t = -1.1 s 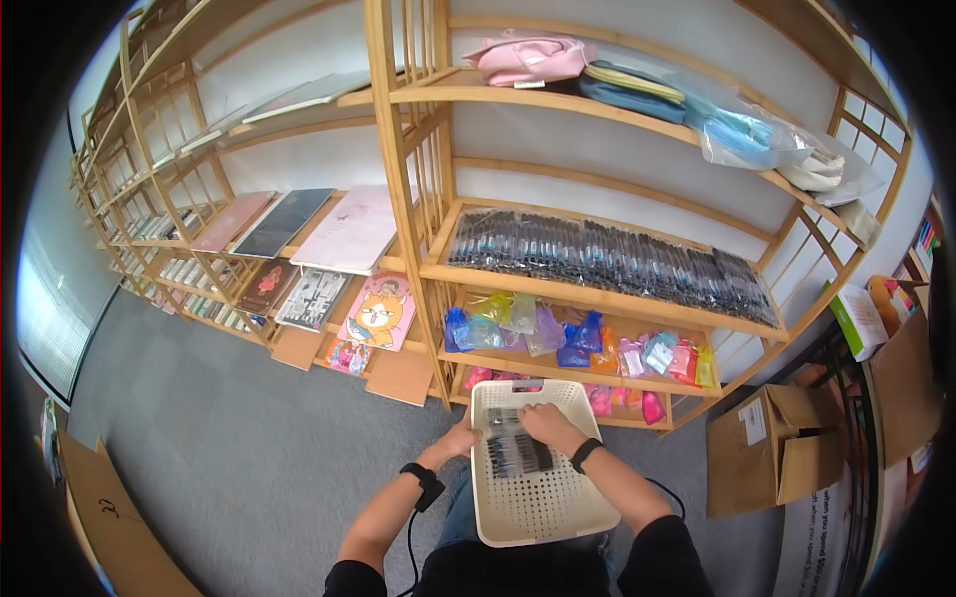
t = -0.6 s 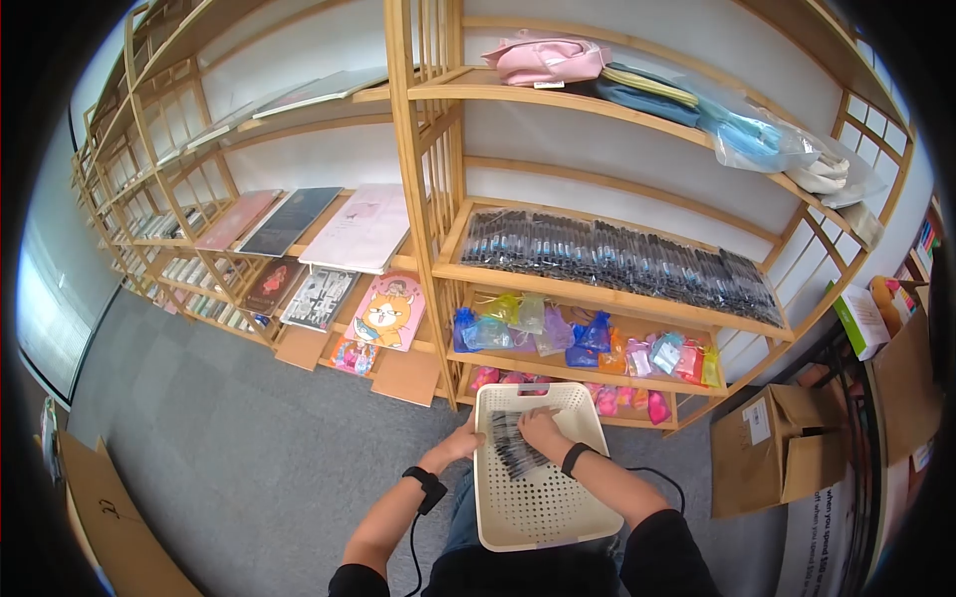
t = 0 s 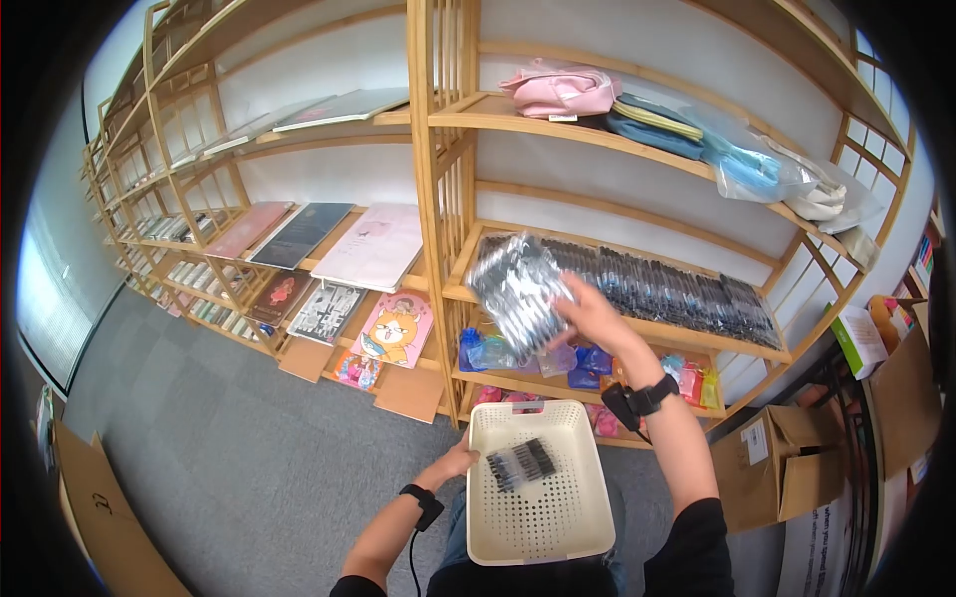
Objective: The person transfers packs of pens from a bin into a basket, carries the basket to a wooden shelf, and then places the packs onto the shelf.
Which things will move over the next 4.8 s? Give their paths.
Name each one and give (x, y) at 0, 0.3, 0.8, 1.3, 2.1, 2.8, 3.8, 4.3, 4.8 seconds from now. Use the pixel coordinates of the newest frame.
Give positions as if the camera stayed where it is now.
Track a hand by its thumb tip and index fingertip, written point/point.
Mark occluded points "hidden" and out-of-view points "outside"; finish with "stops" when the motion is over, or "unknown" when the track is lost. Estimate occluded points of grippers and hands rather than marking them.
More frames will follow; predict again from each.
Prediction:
cream perforated plastic basket: (538, 485) (537, 484) (537, 486) (538, 485) (548, 491) (556, 504) (559, 499) (558, 496) (565, 505)
clear pack of black pens: (518, 293) (531, 252) stops
clear pack of black pens: (521, 464) (521, 464) (521, 464) (521, 464) (539, 467) hidden (652, 299) (665, 285) (659, 282)
left hand: (476, 458)/(478, 422) (478, 459)/(475, 424) (475, 455)/(474, 419) (478, 456)/(479, 423) (498, 451)/(498, 419) (513, 460)/(518, 429) (512, 459)/(520, 428) (510, 458)/(510, 430) (517, 462)/(517, 432)
right hand: (552, 301)/(547, 275) (544, 252)/(557, 235) (522, 286)/(525, 248) (529, 287)/(530, 256) (554, 483)/(551, 454) (549, 467)/(547, 464) (678, 312)/(669, 306) (681, 294)/(693, 285) (674, 309)/(683, 289)

